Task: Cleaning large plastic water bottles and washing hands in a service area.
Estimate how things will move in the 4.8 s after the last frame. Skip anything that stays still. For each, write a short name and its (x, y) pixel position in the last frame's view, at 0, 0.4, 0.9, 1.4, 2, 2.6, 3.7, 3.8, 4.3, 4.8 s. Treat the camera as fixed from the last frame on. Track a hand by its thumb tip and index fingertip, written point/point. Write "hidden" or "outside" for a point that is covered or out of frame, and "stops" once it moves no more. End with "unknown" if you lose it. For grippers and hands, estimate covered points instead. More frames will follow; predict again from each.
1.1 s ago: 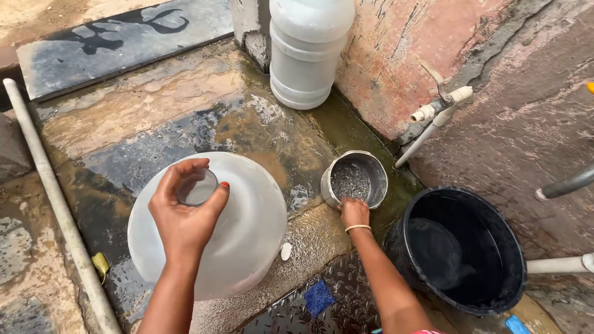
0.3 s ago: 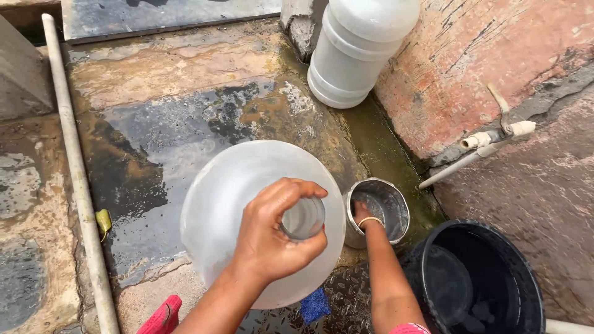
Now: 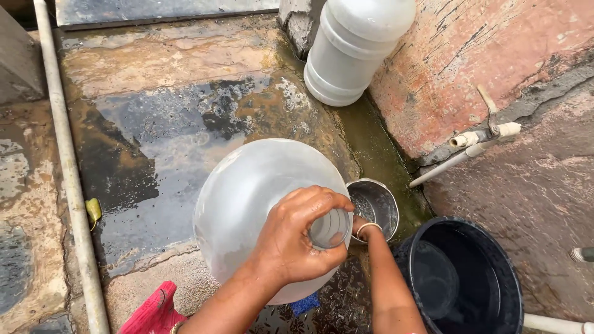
large translucent plastic water bottle: (271, 220) (264, 224) (262, 223) (264, 221) (266, 224) (263, 223) (254, 235) (248, 243) (224, 253) (232, 248)
handful of dark gravel: hidden (373, 205) (383, 211) (394, 209) (387, 211) (380, 220) (380, 176) (375, 175) (354, 185) hidden
left hand: (334, 238)/(343, 207) (324, 235)/(333, 204) (323, 230)/(330, 202) (323, 226)/(329, 196) (323, 227)/(328, 199) (322, 222)/(324, 192) (345, 227)/(339, 162) (342, 229)/(339, 165) (298, 179)/(338, 166) (296, 172)/(337, 172)
right hand: (341, 222)/(342, 221) (381, 193)/(375, 196) (390, 203)/(388, 198) (398, 200)/(396, 197) (392, 197)/(390, 193) (390, 212)/(384, 208) (409, 143)/(395, 158) (406, 140)/(385, 155) (399, 158)/(355, 170) (386, 165)/(343, 177)

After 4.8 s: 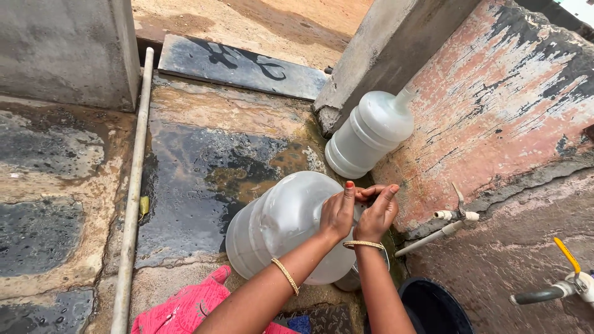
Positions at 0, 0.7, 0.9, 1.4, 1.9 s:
left hand: (347, 183)/(362, 195) (352, 182)/(356, 194) (347, 180)/(355, 190) (337, 176)/(346, 200) (335, 178)/(346, 198)
right hand: (396, 188)/(369, 194) (401, 184)/(367, 192) (395, 191)/(359, 185) (352, 215)/(342, 178) (360, 206)/(342, 168)

